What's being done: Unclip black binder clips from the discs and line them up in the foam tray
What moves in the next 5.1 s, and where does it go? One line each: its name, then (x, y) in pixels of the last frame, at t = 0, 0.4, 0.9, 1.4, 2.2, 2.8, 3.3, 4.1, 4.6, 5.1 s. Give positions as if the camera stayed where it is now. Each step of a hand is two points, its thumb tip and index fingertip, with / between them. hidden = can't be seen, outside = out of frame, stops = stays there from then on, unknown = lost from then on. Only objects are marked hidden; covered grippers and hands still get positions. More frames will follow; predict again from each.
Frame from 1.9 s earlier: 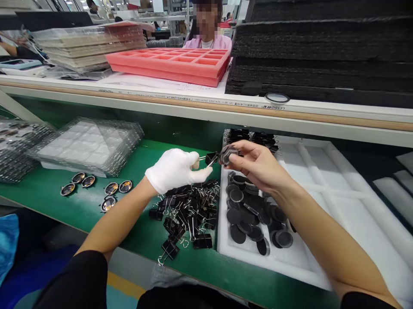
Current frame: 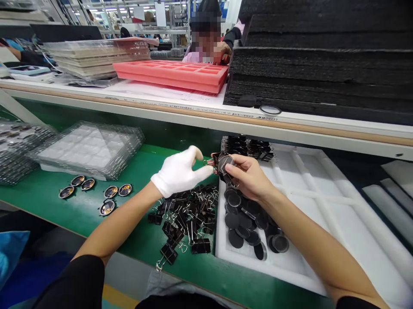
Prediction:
watch case with dark disc: (225, 165) (223, 165) (221, 166) (219, 169) (233, 175) (226, 168) (265, 154) hidden hidden hidden
black binder clip: (226, 177) (224, 177) (222, 177) (221, 178) (242, 173) (231, 169) (271, 155) hidden hidden hidden
black binder clip: (215, 161) (214, 162) (215, 162) (213, 162) (224, 178) (220, 168) (259, 152) hidden hidden hidden
round watch case: (111, 191) (111, 191) (111, 191) (111, 191) (111, 191) (111, 191) (111, 191) (111, 191) (111, 191) (125, 188)
left hand: (210, 167)/(199, 163) (218, 175)/(197, 174) (215, 174)/(200, 176) (211, 167)/(199, 175) (218, 185)/(201, 187) (212, 156)/(202, 172) (211, 167)/(209, 164) (184, 150)/(176, 165) (104, 190)/(105, 184) (142, 189)/(142, 178)
right hand: (221, 167)/(218, 165) (220, 168)/(218, 168) (219, 171)/(217, 167) (220, 169)/(216, 169) (232, 179)/(229, 175) (222, 183)/(218, 150) (275, 160)/(276, 156) (265, 181)/(265, 172) unknown

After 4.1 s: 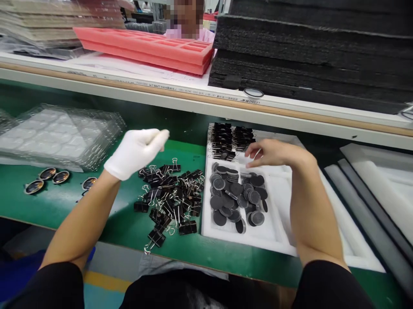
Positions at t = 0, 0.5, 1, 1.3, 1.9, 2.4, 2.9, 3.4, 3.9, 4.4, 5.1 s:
round watch case: (89, 183) (89, 183) (105, 179) (113, 178) (135, 157) (184, 155) (196, 148) (200, 146) (197, 155) (200, 156) (185, 151)
dark round disc: hidden hidden (216, 163) (210, 169) (189, 156) (187, 151) (196, 147) (201, 145) (197, 154) (200, 155) (185, 149)
black binder clip: hidden hidden hidden hidden hidden hidden hidden (187, 141) (191, 147) (191, 151) (160, 154)
left hand: (167, 136)/(160, 153) (80, 182)/(81, 176) (125, 180)/(125, 168) (115, 184)/(112, 176) (142, 162)/(136, 158) (188, 160)/(181, 151) (180, 151)/(174, 149) (183, 135)/(177, 144) (186, 144)/(181, 142) (186, 158)/(173, 159) (160, 136)/(149, 150)

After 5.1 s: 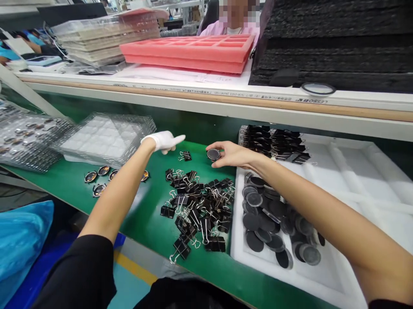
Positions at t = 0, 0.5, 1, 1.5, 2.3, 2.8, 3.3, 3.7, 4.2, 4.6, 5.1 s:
round watch case: (214, 155) (201, 157) (195, 154) (194, 155) (195, 156) (194, 157) (201, 161) (206, 163) (204, 150) (212, 153) (296, 154)
dark round disc: (214, 154) (201, 156) (195, 154) (194, 155) (195, 155) (193, 156) (201, 161) (206, 162) (204, 149) (212, 152) (296, 153)
black binder clip: (187, 156) (187, 157) (188, 158) (189, 158) (190, 156) (189, 155) (196, 157) (201, 160) (199, 150) (206, 152) (286, 154)
black binder clip: hidden hidden hidden hidden (209, 161) (206, 164) (208, 164) (209, 165) (205, 149) (218, 155) (309, 154)
left hand: (187, 138)/(175, 152) (187, 135)/(184, 137) (187, 140)/(187, 134) (189, 139)/(187, 136) (188, 164)/(187, 151) (185, 163)/(188, 156) (191, 164)/(195, 158) (196, 163)/(198, 156) (195, 157)/(198, 153) (207, 136)/(195, 154) (217, 151)/(216, 145)
right hand: (210, 166)/(205, 152) (202, 162)/(197, 153) (197, 160)/(190, 153) (198, 159)/(191, 151) (206, 156)/(202, 156) (202, 135)/(207, 136) (211, 139)/(213, 140) (210, 141)/(214, 140) (200, 130)/(200, 144) (213, 157)/(214, 157) (295, 160)/(293, 152)

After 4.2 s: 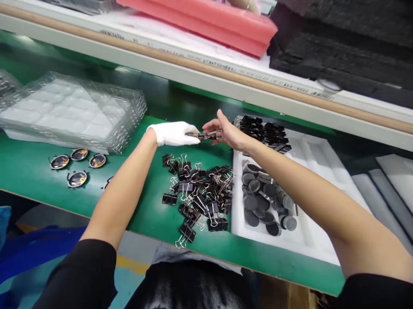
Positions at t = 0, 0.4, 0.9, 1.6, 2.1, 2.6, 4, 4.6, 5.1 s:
round watch case: (208, 136) (222, 139) (289, 144) (279, 148) hidden hidden hidden hidden hidden
dark round disc: (208, 135) (222, 138) (290, 143) (280, 147) hidden hidden hidden hidden hidden
black binder clip: (201, 136) (215, 137) (281, 144) (273, 147) hidden hidden hidden hidden hidden
black binder clip: (214, 135) (230, 141) (301, 144) (288, 149) hidden hidden hidden hidden hidden
round watch case: (134, 161) (134, 161) (134, 161) (134, 161) (134, 161) (143, 161) (180, 146) (182, 147) (186, 148)
dark round disc: hidden hidden hidden hidden (292, 182) (278, 157) (179, 144) (182, 147) (186, 147)
left hand: (199, 143)/(199, 139) (219, 120)/(202, 139) (229, 137)/(223, 131) (222, 135)/(216, 130) (175, 132)/(172, 130) (150, 166)/(146, 154) (184, 151)/(181, 135) (185, 153)/(180, 141) (190, 154)/(182, 147)
right hand: (208, 113)/(202, 129) (224, 142)/(221, 143) (289, 149)/(286, 142) (287, 153)/(288, 146) (291, 186)/(282, 177) (276, 149)/(264, 158) (187, 153)/(190, 156) (201, 137)/(208, 142) (196, 121)/(197, 124)

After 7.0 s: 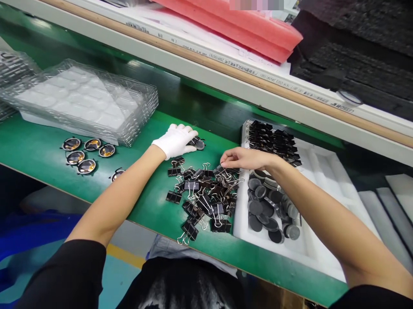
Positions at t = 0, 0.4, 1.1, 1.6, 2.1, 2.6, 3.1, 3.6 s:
round watch case: (199, 145) (199, 145) (200, 149) (203, 149) (205, 150) (210, 141) (212, 149) (251, 155)
dark round disc: (199, 144) (199, 145) (200, 148) (203, 148) (205, 149) (210, 140) (212, 148) (252, 154)
black binder clip: (193, 142) (192, 143) (193, 146) (195, 146) (199, 147) (203, 139) (204, 146) (243, 151)
black binder clip: (219, 169) (214, 151) (210, 153) (212, 153) (211, 152) (217, 142) (221, 151) (261, 156)
left hand: (196, 148)/(196, 136) (195, 150)/(196, 135) (196, 154)/(194, 143) (199, 154)/(198, 142) (201, 155)/(200, 143) (204, 128)/(198, 138) (203, 131)/(194, 143) (205, 125)/(205, 127)
right hand: (220, 167)/(222, 166) (212, 142)/(209, 145) (215, 121)/(211, 125) (221, 126)/(215, 126) (219, 123)/(215, 127) (217, 144)/(214, 140) (221, 151)/(217, 148) (263, 156)/(255, 149)

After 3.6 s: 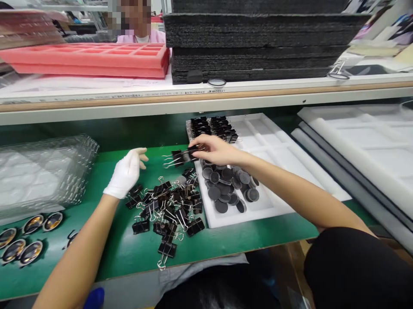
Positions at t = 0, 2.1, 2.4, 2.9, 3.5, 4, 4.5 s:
round watch case: (73, 239) (125, 187) (152, 168) (151, 170) (143, 169) (146, 170) (152, 171)
dark round disc: hidden hidden (162, 161) (152, 168) (144, 167) (147, 168) (153, 170)
black binder clip: hidden hidden hidden (159, 183) (163, 168) (162, 166) (166, 166)
left hand: (136, 152)/(145, 151) (133, 192)/(126, 183) (158, 171)/(152, 163) (159, 174)/(153, 160) (149, 177)/(143, 154) (151, 174)/(144, 154) (156, 174)/(150, 155)

